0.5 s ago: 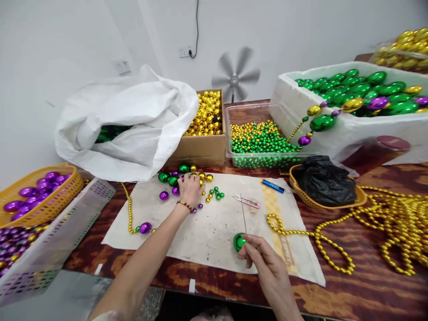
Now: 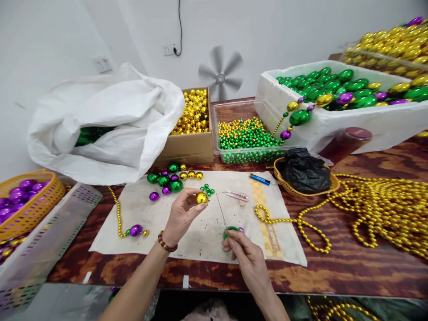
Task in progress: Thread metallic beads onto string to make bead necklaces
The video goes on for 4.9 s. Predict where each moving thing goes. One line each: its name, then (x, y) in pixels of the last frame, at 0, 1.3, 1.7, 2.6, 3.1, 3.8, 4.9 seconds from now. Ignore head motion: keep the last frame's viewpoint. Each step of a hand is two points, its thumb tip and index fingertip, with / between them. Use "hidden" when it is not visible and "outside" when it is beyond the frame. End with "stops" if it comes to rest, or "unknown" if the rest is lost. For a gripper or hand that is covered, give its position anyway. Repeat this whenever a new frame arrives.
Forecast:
long threading needle: (221, 211) (213, 225) (217, 229) (224, 209) (221, 209) (209, 215) (209, 209)
large gold bead: (201, 198) (202, 196) (211, 208) (228, 223) (227, 226) (221, 232) (223, 232)
small green bead: hidden hidden hidden hidden hidden (197, 193) (217, 222)
left hand: (206, 203)/(203, 194) (201, 198)/(201, 187) (213, 213)/(212, 200) (209, 197)/(209, 195) (204, 202)/(206, 198) (197, 192)/(200, 189) (167, 194)/(165, 188)
right hand: (229, 239)/(223, 234) (222, 249)/(216, 246) (222, 246)/(215, 245) (233, 237)/(229, 236) (234, 236)/(230, 239) (228, 244)/(224, 247) (230, 241)/(225, 245)

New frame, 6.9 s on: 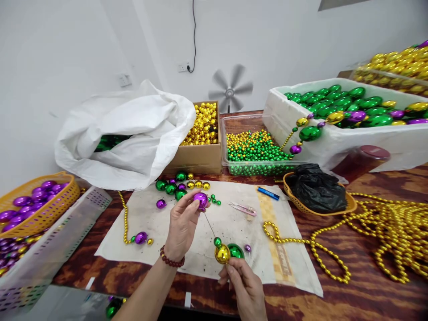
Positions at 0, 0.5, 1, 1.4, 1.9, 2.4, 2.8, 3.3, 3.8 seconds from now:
long threading needle: (211, 227) (223, 239) (233, 234) (238, 226) (230, 227) (226, 233) (229, 231) (264, 224) (304, 236)
large gold bead: (223, 254) (224, 245) (237, 247) (245, 244) (241, 247) (239, 250) (240, 248) (265, 240) (279, 267)
small green bead: (217, 242) (221, 234) (234, 237) (241, 233) (235, 235) (231, 239) (232, 236) (262, 228) hidden
large purple bead: (201, 201) (218, 218) (231, 222) (236, 220) (229, 221) (223, 226) (224, 223) (266, 215) (297, 253)
small gold bead: hidden hidden hidden hidden (212, 204) (214, 206) (218, 206) (267, 203) hidden
left hand: (199, 200)/(199, 190) (217, 221)/(214, 207) (230, 229)/(229, 212) (199, 207)/(202, 205) (211, 203)/(212, 202) (214, 203)/(217, 201) (218, 205)/(221, 200) (271, 199)/(273, 197) (313, 246)/(311, 235)
right hand: (230, 265)/(224, 269) (229, 257)/(222, 260) (241, 255)/(237, 258) (249, 254)/(244, 260) (246, 256)/(243, 266) (245, 259)/(243, 271) (245, 256)/(243, 267) (262, 249)/(259, 255) (310, 243)/(303, 238)

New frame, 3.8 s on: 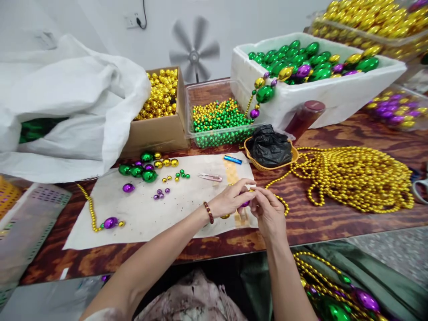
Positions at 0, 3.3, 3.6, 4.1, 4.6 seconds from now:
long threading needle: (251, 188) (290, 171) (216, 182) (182, 173) (187, 178)
large gold bead: (225, 215) (127, 226) stops
large purple bead: (245, 202) (154, 221) stops
large green bead: (148, 176) (148, 176) (145, 176) (166, 196) (160, 199)
left hand: (256, 194)/(258, 187) (152, 174)/(143, 176) (150, 179)/(143, 174) (168, 208)/(167, 185) (163, 210)/(159, 191)
right hand: (255, 192)/(252, 190) (269, 184)/(271, 186) (221, 200)/(222, 195) (177, 192)/(175, 194) (184, 200)/(185, 201)

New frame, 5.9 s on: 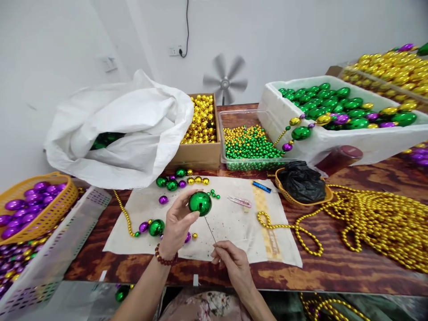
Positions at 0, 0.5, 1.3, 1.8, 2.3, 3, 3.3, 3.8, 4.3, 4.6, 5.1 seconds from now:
long threading needle: (211, 231) (211, 231) (207, 232) (209, 233) (206, 232) (210, 232) (211, 233) (211, 209) (213, 210) (221, 212) (223, 212)
large green bead: (200, 203) (206, 212) (198, 204) (204, 209) (198, 202) (207, 209) (206, 213) (215, 222) (218, 221) (225, 224) (226, 224)
left hand: (199, 211)/(195, 192) (207, 222)/(201, 199) (196, 209)/(193, 193) (205, 217)/(200, 198) (198, 206)/(193, 192) (207, 216)/(201, 197) (210, 221)/(202, 201) (217, 227)/(210, 209) (223, 227)/(215, 214) (201, 210)/(204, 207) (200, 208)/(201, 209)
right hand: (218, 246)/(213, 249) (215, 241)/(209, 245) (213, 251)/(208, 255) (214, 246)/(207, 249) (212, 252)/(207, 256) (214, 247)/(208, 249) (215, 247)/(209, 251) (218, 239)/(214, 247) (225, 239)/(221, 242) (230, 236)/(229, 242) (232, 235)/(230, 242)

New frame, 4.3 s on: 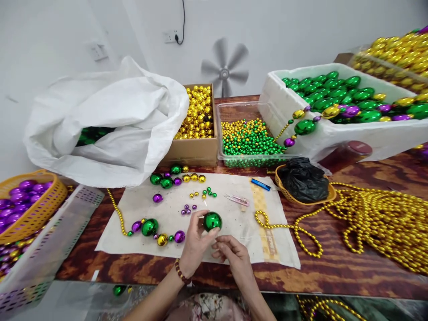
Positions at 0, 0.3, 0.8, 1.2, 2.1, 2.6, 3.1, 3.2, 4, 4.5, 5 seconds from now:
long threading needle: (208, 210) (216, 212) (219, 212) (212, 215) (208, 218) (203, 212) (210, 218) (210, 217) (230, 199) (230, 198) (210, 215)
large green bead: (213, 222) (220, 225) (221, 225) (217, 227) (217, 231) (215, 228) (221, 230) (223, 229) (227, 225) stops
small purple bead: hidden hidden hidden (196, 195) (193, 200) (208, 216) (214, 224) (215, 225) (218, 232) (218, 232) hidden
large gold bead: (202, 178) (202, 178) (202, 178) (202, 178) (202, 178) (202, 178) (202, 178) (202, 178) (205, 182) (207, 185) (197, 200)
left hand: (217, 229)/(209, 214) (196, 210)/(199, 206) (195, 207)/(197, 208) (196, 194)/(196, 195) (194, 197)/(195, 198) (194, 199)/(200, 200) (206, 208)/(206, 212) (204, 208)/(205, 212) (200, 183)/(207, 176) (208, 185)/(207, 180) (195, 198)/(197, 192)
right hand: (219, 241)/(216, 243) (225, 238)/(224, 243) (227, 237)/(225, 243) (226, 238)/(224, 247) (227, 242)/(227, 252) (224, 238)/(224, 247) (229, 236)/(227, 242) (234, 233)/(231, 238) (234, 219)/(227, 221) (238, 218)/(233, 219) (217, 229)/(212, 229)

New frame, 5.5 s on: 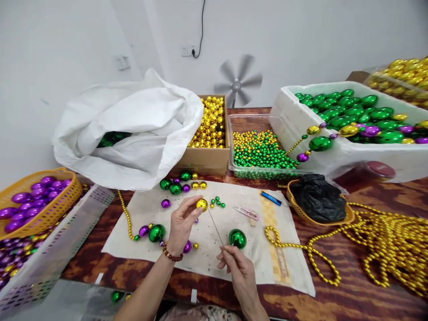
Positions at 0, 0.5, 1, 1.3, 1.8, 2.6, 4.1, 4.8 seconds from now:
long threading needle: (216, 228) (212, 229) (211, 229) (212, 230) (213, 231) (211, 233) (219, 240) (215, 238)
large gold bead: (201, 205) (199, 203) (197, 202) (201, 206) (206, 212) (203, 211) (211, 220) (203, 212)
left hand: (201, 208)/(201, 198) (198, 204)/(198, 194) (196, 203)/(196, 193) (200, 205)/(201, 196) (204, 213)/(205, 201) (203, 212)/(202, 201) (213, 220)/(215, 210) (200, 210)/(203, 203)
right hand: (225, 250)/(219, 250) (221, 252)/(216, 252) (220, 252)/(215, 253) (220, 252)/(215, 252) (218, 246)/(213, 249) (217, 249)/(211, 252) (222, 258)/(219, 259) (223, 259)/(217, 261)

